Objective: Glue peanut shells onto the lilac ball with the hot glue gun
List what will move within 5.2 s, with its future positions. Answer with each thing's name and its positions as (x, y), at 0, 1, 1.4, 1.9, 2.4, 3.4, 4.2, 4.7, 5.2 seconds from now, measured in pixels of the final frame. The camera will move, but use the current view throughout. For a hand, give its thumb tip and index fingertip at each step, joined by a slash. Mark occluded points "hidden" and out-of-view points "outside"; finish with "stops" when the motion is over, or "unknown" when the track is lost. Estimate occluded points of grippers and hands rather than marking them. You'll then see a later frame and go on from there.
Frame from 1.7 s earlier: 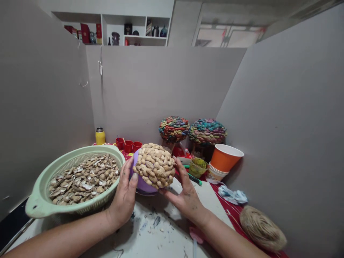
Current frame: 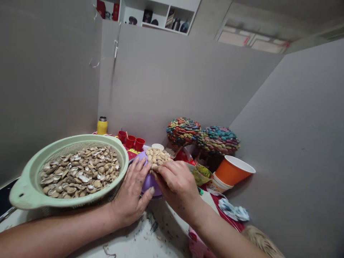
left hand: (149, 187)/(152, 164) (151, 168)/(152, 156) (152, 168)/(152, 157) (150, 166)/(152, 158) (147, 166)/(152, 158) (151, 170)/(152, 159) (151, 167)/(152, 156) (151, 167)/(152, 156) (149, 163)/(151, 155)
right hand: (156, 171)/(153, 173) (159, 171)/(158, 176) (159, 171)/(159, 176) (159, 171)/(162, 176) (158, 169)/(156, 174) (170, 163)/(167, 167) (161, 168)/(164, 146) (161, 170)/(163, 146) (163, 163)/(165, 146)

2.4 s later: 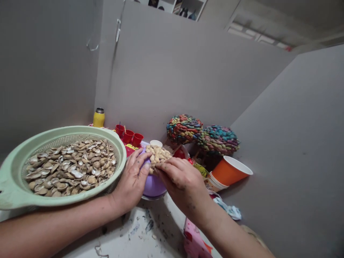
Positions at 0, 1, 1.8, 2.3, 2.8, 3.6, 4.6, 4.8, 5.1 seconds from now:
left hand: (146, 164)/(151, 155) (150, 168)/(151, 156) (151, 164)/(152, 153) (150, 165)/(152, 153) (149, 161)/(150, 152) (150, 159)/(148, 147) (137, 171)/(133, 152) (134, 167)/(132, 151) (132, 164)/(130, 150)
right hand: (158, 168)/(156, 173) (172, 162)/(169, 166) (161, 167)/(164, 143) (161, 168)/(163, 143) (163, 161)/(166, 143) (162, 157)/(165, 144) (184, 165)/(177, 155) (187, 171)/(180, 160) (189, 174)/(183, 162)

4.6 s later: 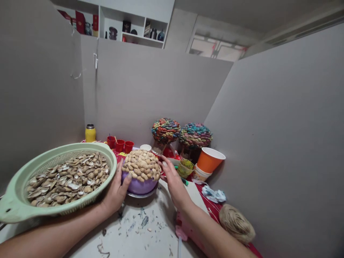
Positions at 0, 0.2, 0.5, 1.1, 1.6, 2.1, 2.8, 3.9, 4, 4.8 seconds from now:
lilac ball partly covered with peanut shells: (141, 172) (140, 173) (140, 173) (142, 176) (145, 182) (150, 184) (153, 180) (152, 179) stops
left hand: (128, 175)/(124, 159) (125, 172)/(122, 159) (123, 170)/(121, 158) (123, 170)/(124, 162) (123, 170)/(125, 162) (131, 177)/(126, 160) (145, 186)/(136, 161) (142, 179)/(136, 161) (142, 180)/(136, 161) (128, 175)/(127, 159)
right hand: (164, 162)/(161, 155) (166, 166)/(163, 159) (167, 168)/(166, 160) (168, 167)/(160, 165) (175, 180)/(169, 174) (181, 176)/(176, 164) (163, 165)/(158, 155) (161, 166)/(155, 156) (160, 166)/(156, 157) (169, 169)/(163, 158)

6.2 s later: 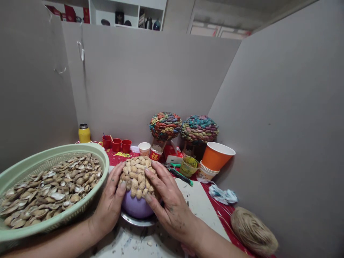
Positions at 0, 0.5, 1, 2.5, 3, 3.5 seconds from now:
pink hot glue gun: (189, 250) (189, 250) (189, 250) outside hidden hidden
left hand: (122, 182)/(124, 165) (118, 178)/(120, 163) (115, 177)/(119, 162) outside unknown
right hand: (148, 195)/(145, 170) (150, 201)/(162, 162) (152, 195)/(166, 159) (249, 249)/(240, 225) outside/(251, 241) outside

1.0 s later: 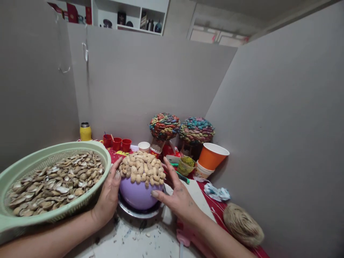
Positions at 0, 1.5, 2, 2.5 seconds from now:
pink hot glue gun: (188, 236) (255, 247) hidden outside
left hand: (118, 173)/(120, 159) outside unknown
right hand: (152, 190)/(165, 157) (237, 236)/(231, 216) (252, 238)/(238, 226) (198, 257)/(192, 249)

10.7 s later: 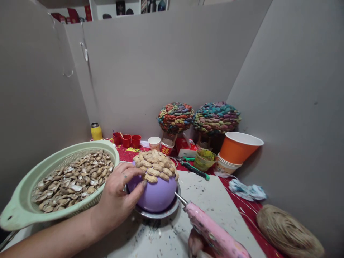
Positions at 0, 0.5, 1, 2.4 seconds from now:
single peanut shell: (150, 178) (149, 180) outside (162, 243)
left hand: (142, 180)/(145, 175) (141, 185)/(144, 182) outside (162, 240)/(158, 231)

